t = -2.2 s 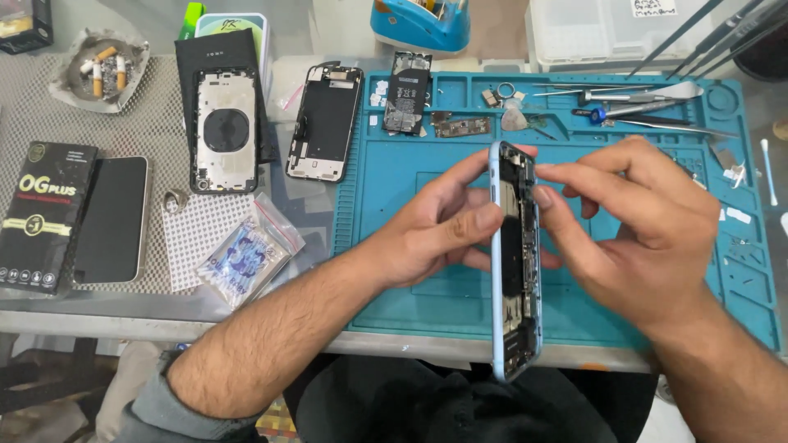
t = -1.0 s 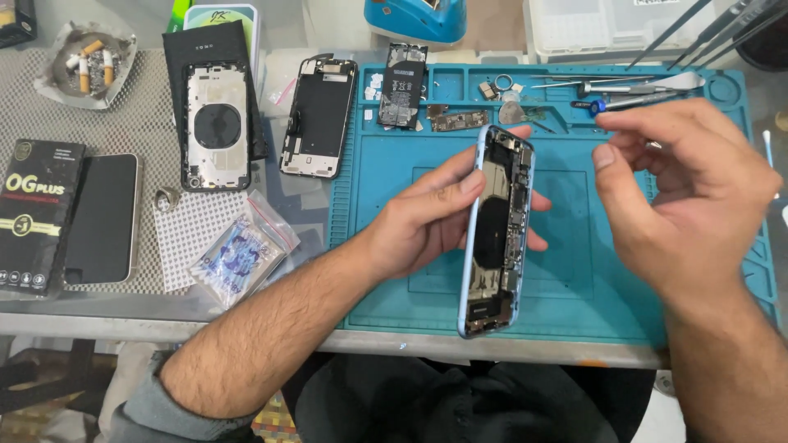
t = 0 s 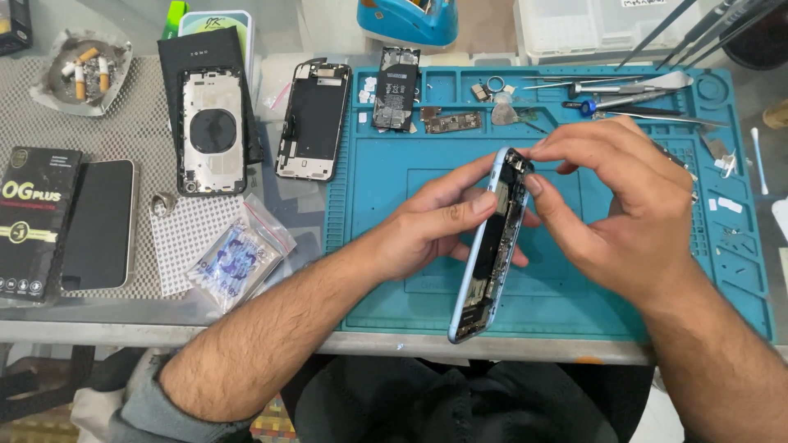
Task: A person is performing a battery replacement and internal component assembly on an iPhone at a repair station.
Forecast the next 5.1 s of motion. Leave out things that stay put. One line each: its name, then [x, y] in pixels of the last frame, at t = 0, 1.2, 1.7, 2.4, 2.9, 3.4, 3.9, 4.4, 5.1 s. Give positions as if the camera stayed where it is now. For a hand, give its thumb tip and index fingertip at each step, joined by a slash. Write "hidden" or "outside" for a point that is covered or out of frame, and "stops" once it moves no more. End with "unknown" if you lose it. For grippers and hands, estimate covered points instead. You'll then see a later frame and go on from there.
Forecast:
open light blue iPhone body: [490, 245] [465, 223] [467, 226] [466, 234] [472, 236] [472, 235] [482, 243] [499, 251] [499, 253]
left hand: [488, 201]/[522, 154] [463, 159]/[511, 139] [469, 165]/[513, 145] [475, 171]/[519, 152] [485, 176]/[519, 156] [483, 174]/[518, 155] [491, 191]/[520, 154] [505, 212]/[528, 157] [507, 218]/[527, 157]
right hand: [528, 171]/[537, 153] [502, 192]/[503, 181] [500, 194]/[503, 185] [503, 180]/[510, 163] [515, 183]/[506, 168] [509, 186]/[502, 169] [513, 186]/[506, 177] [522, 186]/[524, 166] [521, 186]/[525, 169]

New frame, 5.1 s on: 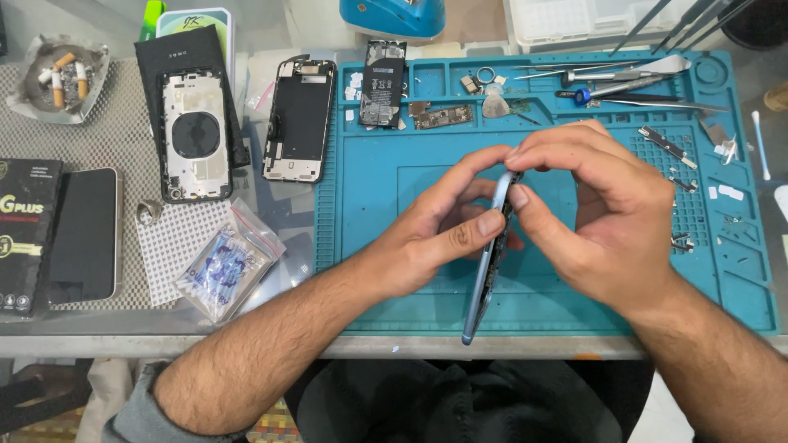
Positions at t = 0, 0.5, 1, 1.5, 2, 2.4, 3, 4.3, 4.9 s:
open light blue iPhone body: [490, 253] [494, 255] [493, 256] [488, 266] [497, 274] stops
left hand: [496, 218]/[517, 153] [498, 223]/[519, 154] [498, 225]/[520, 154] [473, 193]/[515, 159] [477, 185]/[523, 172] [476, 178]/[521, 177] [474, 176]/[511, 199] [479, 178]/[515, 201] [479, 177]/[525, 188]
right hand: [511, 184]/[514, 166] [515, 185]/[518, 170] [512, 187]/[516, 170] [507, 182]/[505, 162] [501, 181]/[493, 164] [502, 182]/[501, 163] [524, 184]/[497, 172] [530, 203]/[499, 178] [530, 199]/[498, 183]

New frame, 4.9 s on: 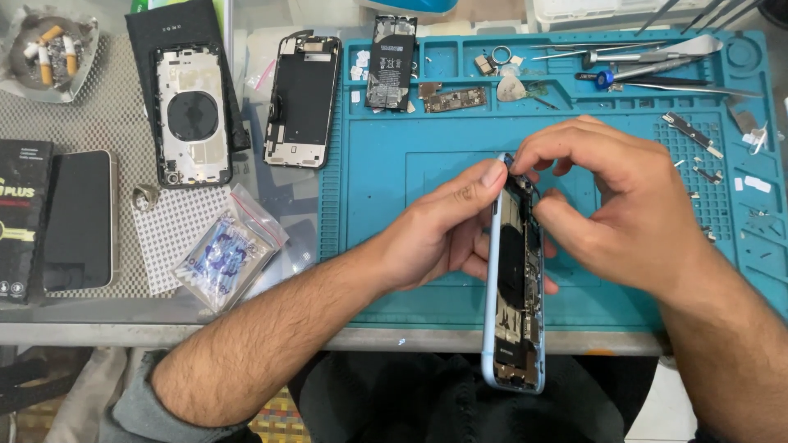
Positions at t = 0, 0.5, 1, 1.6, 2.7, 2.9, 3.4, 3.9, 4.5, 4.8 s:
open light blue iPhone body: [515, 274] [513, 274] [509, 271] [508, 271] [523, 272] [521, 273] [520, 272] [487, 220] [480, 206] [483, 208]
left hand: [499, 166]/[545, 178] [499, 167]/[527, 196] [499, 171]/[532, 185] [504, 175]/[526, 194] [504, 172]/[508, 198] [503, 170]/[514, 197] [502, 172]/[516, 194] [474, 143]/[547, 137] [491, 161]/[489, 186] [492, 162]/[491, 192]
right hand: [551, 190]/[518, 173] [552, 181]/[519, 169] [523, 177]/[536, 141] [526, 176]/[540, 141] [520, 174]/[522, 160] [522, 175]/[522, 166] [525, 177]/[520, 174] [576, 150]/[600, 86] [523, 176]/[519, 122] [522, 177]/[527, 131]

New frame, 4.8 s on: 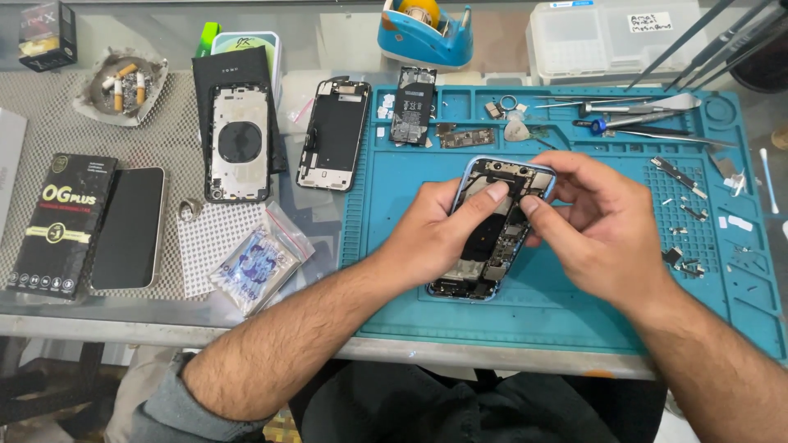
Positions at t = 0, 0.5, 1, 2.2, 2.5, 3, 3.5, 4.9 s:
open light blue iPhone body: [490, 229] [495, 232] [484, 225] [496, 211] [503, 214] [513, 253] [522, 262] [476, 204]
left hand: [499, 189]/[498, 216] [498, 186]/[512, 203] [452, 173]/[496, 176] [424, 143]/[481, 123] [433, 145]/[489, 128] [454, 165]/[514, 157] [467, 174]/[515, 176] [426, 135]/[476, 111]
right hand: [525, 204]/[529, 165] [524, 197]/[524, 166] [510, 202]/[514, 146] [530, 299]/[591, 233] [537, 302]/[592, 235] [541, 217]/[524, 165] [526, 234]/[504, 175] [534, 255]/[547, 117]

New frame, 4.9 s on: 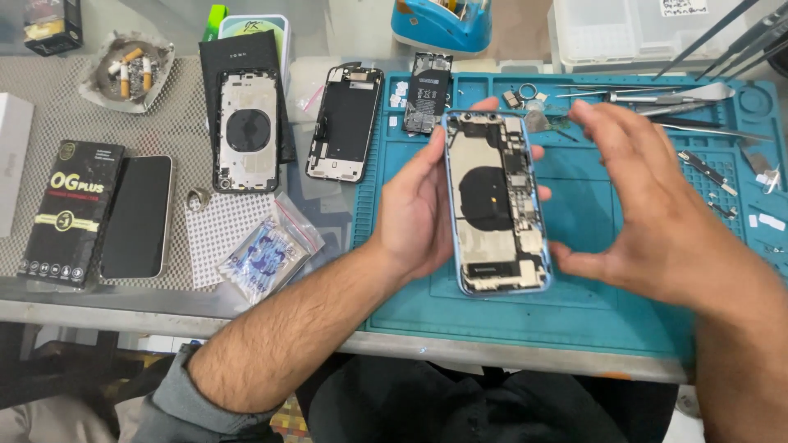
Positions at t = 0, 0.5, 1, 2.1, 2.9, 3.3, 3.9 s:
open light blue iPhone body: [495, 202] [481, 174] [502, 169] [516, 226] [511, 232] [512, 236] [526, 273]
black iPhone battery: [427, 94] [427, 94] [427, 94] [427, 94] [439, 78] [444, 82] [502, 223]
left hand: [443, 129]/[497, 103] [436, 116]/[478, 107] [448, 120]/[487, 114] [370, 93]/[357, 91] [447, 102]/[427, 93] [448, 102]/[419, 99] [497, 198]/[500, 224]
right hand: [553, 255]/[574, 111] [531, 209]/[513, 170] [547, 177]/[527, 159] [544, 281]/[518, 186] [529, 287]/[520, 197] [528, 296]/[519, 201] [514, 227]/[533, 192]

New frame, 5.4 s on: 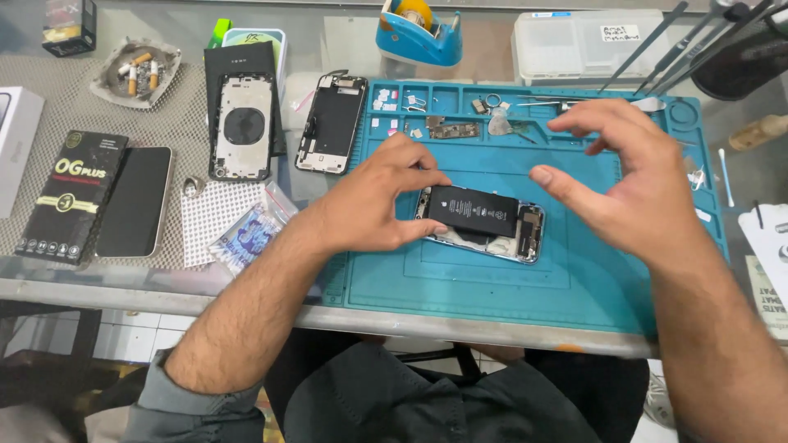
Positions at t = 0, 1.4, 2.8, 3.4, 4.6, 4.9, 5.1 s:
open light blue iPhone body: [480, 226] [478, 218] [478, 221] [478, 221] [489, 212] [489, 141] [470, 155]
black iPhone battery: [473, 210] [478, 222] [475, 224] [474, 224] [483, 222] [480, 149] [458, 157]
left hand: [444, 235]/[452, 186] [451, 246]/[462, 195] [442, 238]/[457, 197] [444, 238]/[448, 210] [442, 172]/[408, 203] [474, 173]/[468, 132] [468, 163]/[466, 130]
right hand: [538, 170]/[550, 130] [521, 236]/[522, 192] [506, 252]/[505, 203] [505, 254]/[504, 208] [499, 268]/[509, 186] [474, 204]/[511, 140] [491, 207]/[499, 158]

